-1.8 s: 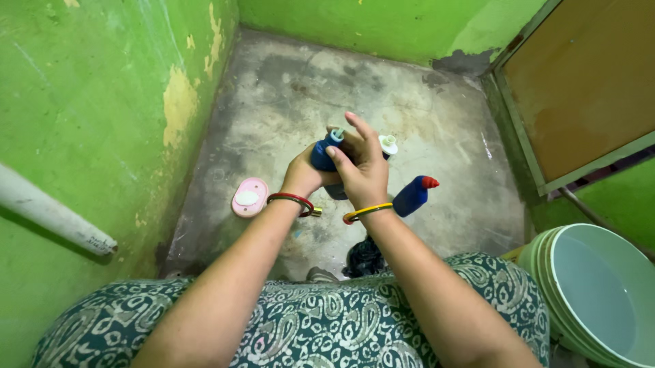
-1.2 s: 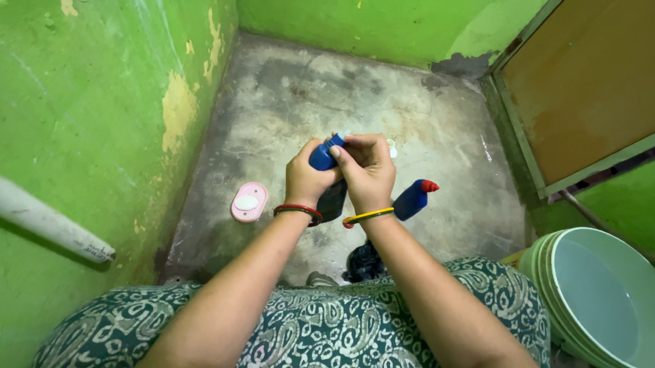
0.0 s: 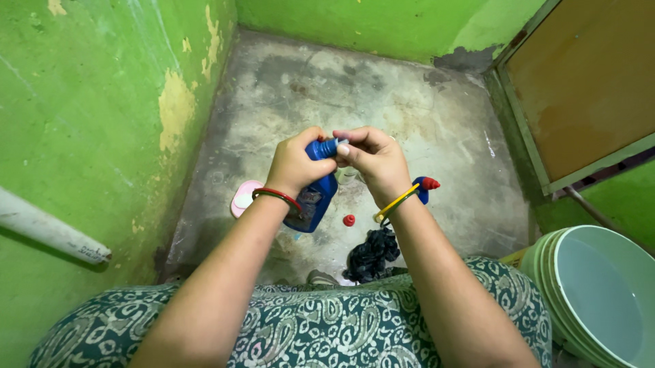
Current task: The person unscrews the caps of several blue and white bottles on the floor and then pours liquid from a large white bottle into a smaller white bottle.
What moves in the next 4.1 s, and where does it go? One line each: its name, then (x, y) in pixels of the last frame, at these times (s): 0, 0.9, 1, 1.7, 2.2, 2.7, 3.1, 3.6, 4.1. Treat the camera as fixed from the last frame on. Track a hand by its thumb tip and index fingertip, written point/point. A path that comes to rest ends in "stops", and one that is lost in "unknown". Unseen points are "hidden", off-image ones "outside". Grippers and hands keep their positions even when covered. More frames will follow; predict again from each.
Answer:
blue toilet cleaner bottle with label: (314, 192) (325, 176) (325, 170) (317, 180) (330, 172) (323, 174) (324, 171) (329, 174) (336, 168)
left hand: (334, 159)/(326, 144) (333, 145)/(323, 105) (326, 137)/(313, 103) (316, 123)/(326, 125) (323, 135)/(335, 116) (323, 140)/(331, 125) (322, 139)/(334, 120) (321, 156)/(336, 117) (326, 142)/(341, 123)
right hand: (343, 148)/(338, 134) (314, 209)/(316, 167) (315, 202)/(330, 154) (306, 211)/(320, 163) (315, 201)/(325, 151) (310, 204)/(327, 152) (309, 202)/(329, 149) (318, 207)/(327, 146) (323, 198)/(336, 140)

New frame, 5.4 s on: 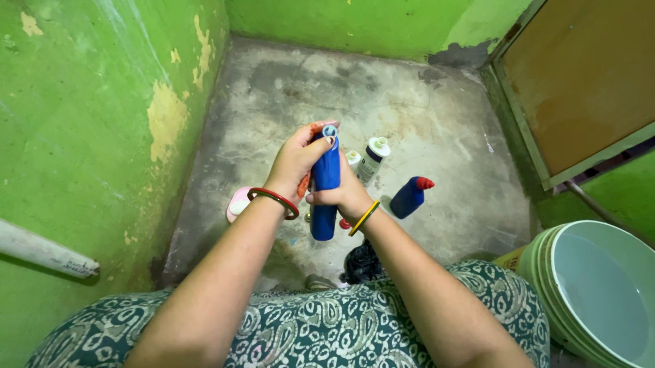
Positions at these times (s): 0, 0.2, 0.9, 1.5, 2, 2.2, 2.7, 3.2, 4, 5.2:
blue toilet cleaner bottle with label: (325, 182) (329, 180) (330, 176) (328, 182) (335, 185) (332, 184) (314, 179) (322, 167) (331, 175) (332, 185)
red bottle cap: (345, 224) (345, 224) (345, 224) (345, 224) (345, 224) (345, 224) (345, 224) (352, 188) (363, 130) (366, 148)
left hand: (330, 140)/(336, 124) (330, 143)/(337, 122) (326, 143)/(345, 133) (317, 142)/(322, 122) (339, 218)/(342, 191) (337, 214)/(331, 184) (321, 203)/(300, 183) (328, 189)/(310, 170) (332, 202)/(324, 172) (329, 213)/(326, 178)
right hand: (312, 198)/(318, 147) (314, 198)/(323, 145) (315, 200)/(325, 144) (312, 201)/(320, 143) (341, 182)/(327, 139) (337, 175)/(328, 142) (348, 233)/(341, 219) (343, 235)/(336, 228) (368, 133)/(365, 119) (361, 159)/(367, 137)

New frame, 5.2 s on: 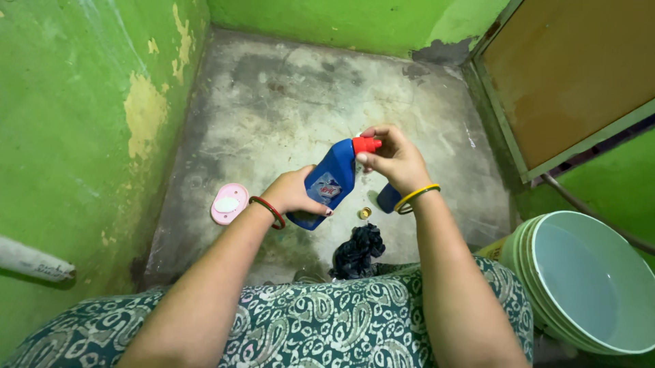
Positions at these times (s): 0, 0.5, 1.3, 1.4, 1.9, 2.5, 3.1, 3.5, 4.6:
blue toilet cleaner bottle with label: (329, 184) (335, 189) (337, 183) (338, 184) (340, 183) (330, 179) (263, 139) outside hidden
red bottle cap: (366, 145) hidden hidden hidden hidden hidden (278, 68) outside hidden
left hand: (327, 214)/(322, 177) (336, 220)/(328, 176) (327, 214)/(333, 160) (322, 216)/(338, 159) (334, 213)/(336, 152) (325, 205)/(334, 146) (286, 160)/(242, 103) (54, 206)/outside unknown
right hand: (360, 157)/(366, 133) (358, 132)/(365, 146) (367, 135)/(368, 152) (368, 140)/(368, 162) (370, 129)/(370, 148) (362, 129)/(359, 143) (303, 113)/(288, 125) outside unknown

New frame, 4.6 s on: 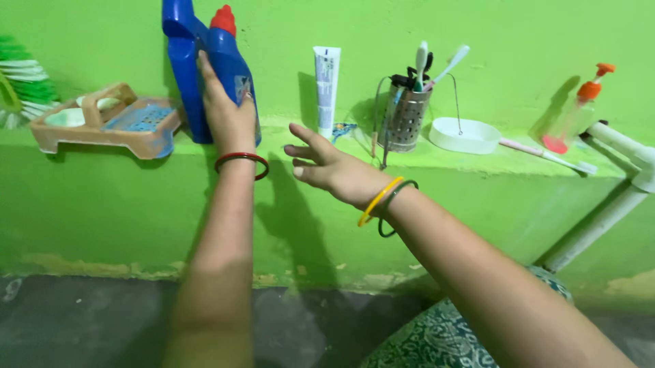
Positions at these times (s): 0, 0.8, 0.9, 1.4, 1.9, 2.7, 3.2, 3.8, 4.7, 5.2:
red bottle cap: (223, 20) (216, 2) stops
smaller blue bottle with red cap: outside outside outside outside outside outside outside (549, 92) (258, 59) (266, 54)
left hand: (246, 92)/(197, 52) (290, 86)/(271, 60) (356, 91)/(345, 79) outside outside outside outside (590, 103)/(548, 50) (277, 81)/(237, 50) (283, 82)/(243, 34)
right hand: (299, 170)/(295, 125) (347, 150)/(346, 116) (396, 126)/(394, 107) outside outside outside outside (611, 152)/(597, 119) (371, 158)/(360, 121) (371, 157)/(361, 119)

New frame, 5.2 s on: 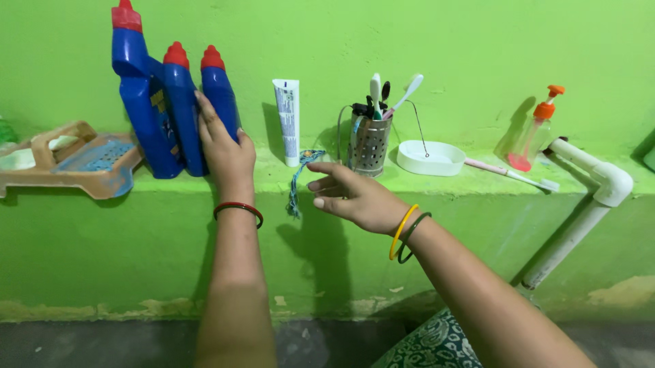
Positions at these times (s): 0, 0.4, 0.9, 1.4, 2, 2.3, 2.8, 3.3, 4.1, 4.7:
left hand: (239, 130)/(196, 92) (269, 137)/(238, 108) outside outside outside unknown
right hand: (320, 203)/(311, 166) (336, 190)/(330, 157) outside outside unknown

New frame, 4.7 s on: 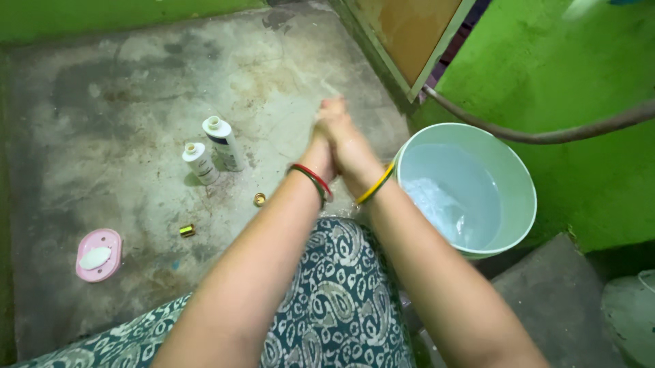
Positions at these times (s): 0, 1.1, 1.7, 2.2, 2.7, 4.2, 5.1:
large white bottle: (223, 143) (223, 143) (223, 143) (223, 143) (249, 126) (186, 55) (186, 58)
small white bottle: (201, 164) (201, 164) (201, 164) (201, 164) (227, 143) (182, 179) (181, 180)
left hand: (341, 99)/(350, 103) (295, 129)/(304, 137) (226, 144)/(226, 155) (183, 181)/(173, 171) (228, 146)/(216, 137) (192, 189)/(173, 165) (191, 190)/(168, 167)
right hand: (325, 117)/(320, 103) (315, 182)/(290, 136) (230, 180)/(224, 181) (232, 179)/(244, 158) (242, 140)/(247, 118) (183, 92)/(131, 67) (176, 101)/(126, 88)

